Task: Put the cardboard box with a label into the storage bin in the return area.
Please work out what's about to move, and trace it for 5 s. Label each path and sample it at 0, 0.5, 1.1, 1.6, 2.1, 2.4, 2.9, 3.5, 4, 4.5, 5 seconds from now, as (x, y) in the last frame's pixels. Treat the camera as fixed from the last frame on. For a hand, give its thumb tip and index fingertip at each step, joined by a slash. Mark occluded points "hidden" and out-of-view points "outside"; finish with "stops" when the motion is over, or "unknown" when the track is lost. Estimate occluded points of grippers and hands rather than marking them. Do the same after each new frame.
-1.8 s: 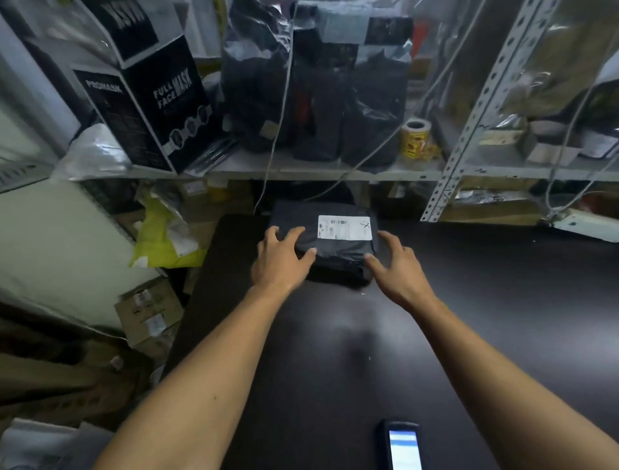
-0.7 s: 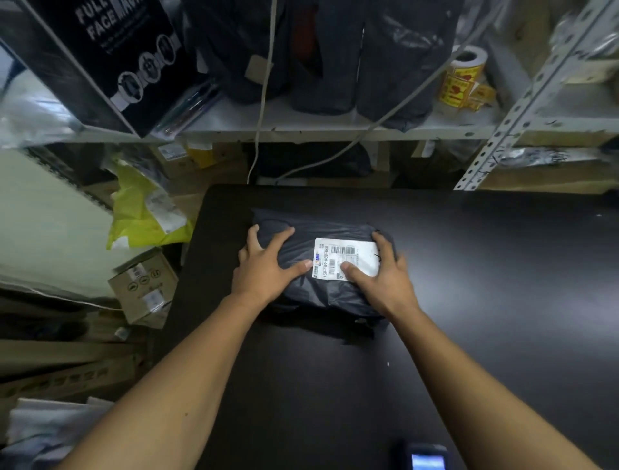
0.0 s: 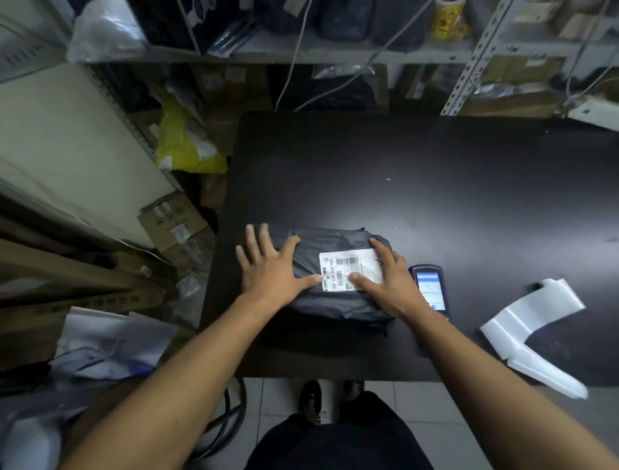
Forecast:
dark gray plastic-wrapped parcel: (327, 274) (331, 293) (340, 297) (339, 270) (344, 263) (344, 262) (343, 272) (346, 282) (346, 287) (341, 279) (341, 279)
handheld barcode scanner: (431, 300) (431, 300) (426, 299) (436, 291) (422, 307) (426, 308) (441, 298) (433, 309) (433, 315) (434, 306) (434, 306)
white label backing strip: (508, 331) (508, 331) (508, 331) (508, 331) (508, 331) (508, 331) (508, 331) (508, 331) (508, 331) (508, 331) (481, 332)
left hand: (323, 277)/(298, 233) (319, 331)/(330, 269) (338, 338)/(328, 262) (339, 314)/(340, 244) (347, 309)/(347, 243) (348, 309)/(347, 243) (359, 311)/(330, 245) (378, 320)/(326, 259) (413, 292)/(394, 240) (531, 292)/(528, 270) (546, 289)/(532, 266)
right hand: (352, 274)/(371, 239) (378, 287)/(388, 261) (414, 322)/(451, 294) (433, 323)/(458, 288) (441, 350)/(438, 291) (444, 349)/(444, 289) (445, 333)/(465, 292) (421, 333)/(455, 309) (439, 310)/(468, 293) (567, 313)/(586, 303) (555, 305)/(555, 292)

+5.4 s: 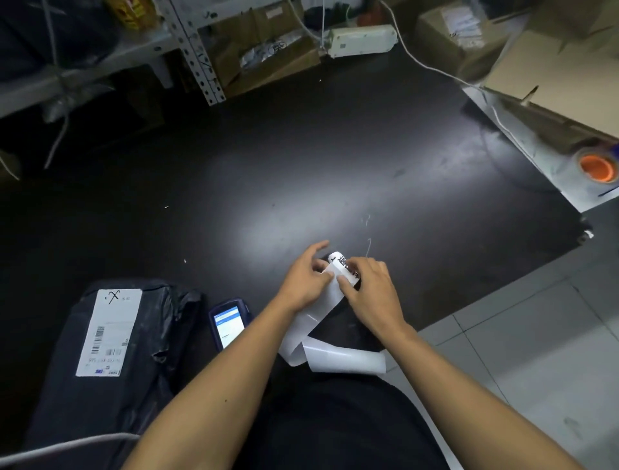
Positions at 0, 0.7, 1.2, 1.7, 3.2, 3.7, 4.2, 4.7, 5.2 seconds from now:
white label backing strip: (302, 331) (303, 328) (303, 327) (305, 325) (298, 317) stops
white return sticker with Chinese characters: (343, 265) (346, 266) (348, 266) (346, 261) (224, 293) (108, 351) (88, 409) (87, 411) (96, 410)
left hand: (328, 272)/(327, 242) (339, 265)/(331, 232) (335, 265)/(328, 231) (335, 266)/(331, 231) (222, 294)/(200, 261) (96, 351)/(65, 320) (81, 403)/(65, 362) (78, 408)/(38, 359) (83, 408)/(60, 351)
right hand: (341, 275)/(346, 266) (332, 263)/(340, 259) (353, 254)/(354, 257) (355, 258)/(351, 261) (219, 284)/(219, 261) (115, 347)/(112, 325) (89, 403)/(89, 379) (83, 404)/(108, 351) (94, 415)/(125, 340)

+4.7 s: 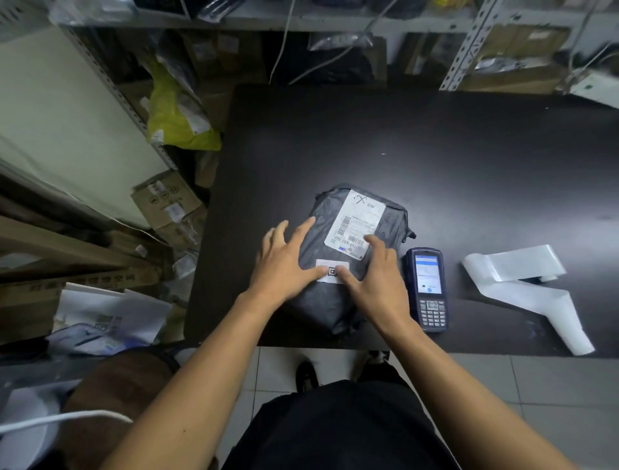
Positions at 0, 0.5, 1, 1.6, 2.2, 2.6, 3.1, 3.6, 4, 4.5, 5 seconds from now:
dark gray plastic-wrapped parcel: (343, 258) (343, 259) (328, 295) outside outside outside outside outside outside outside outside
white return sticker with Chinese characters: (332, 271) (335, 275) (335, 310) outside outside outside outside outside outside outside outside
left hand: (327, 266)/(309, 217) (332, 268)/(321, 219) (315, 315)/(289, 275) outside outside outside outside outside outside outside outside
right hand: (340, 264)/(365, 236) (340, 277)/(373, 235) (339, 312)/(336, 256) outside/(237, 453) outside outside outside outside outside outside outside

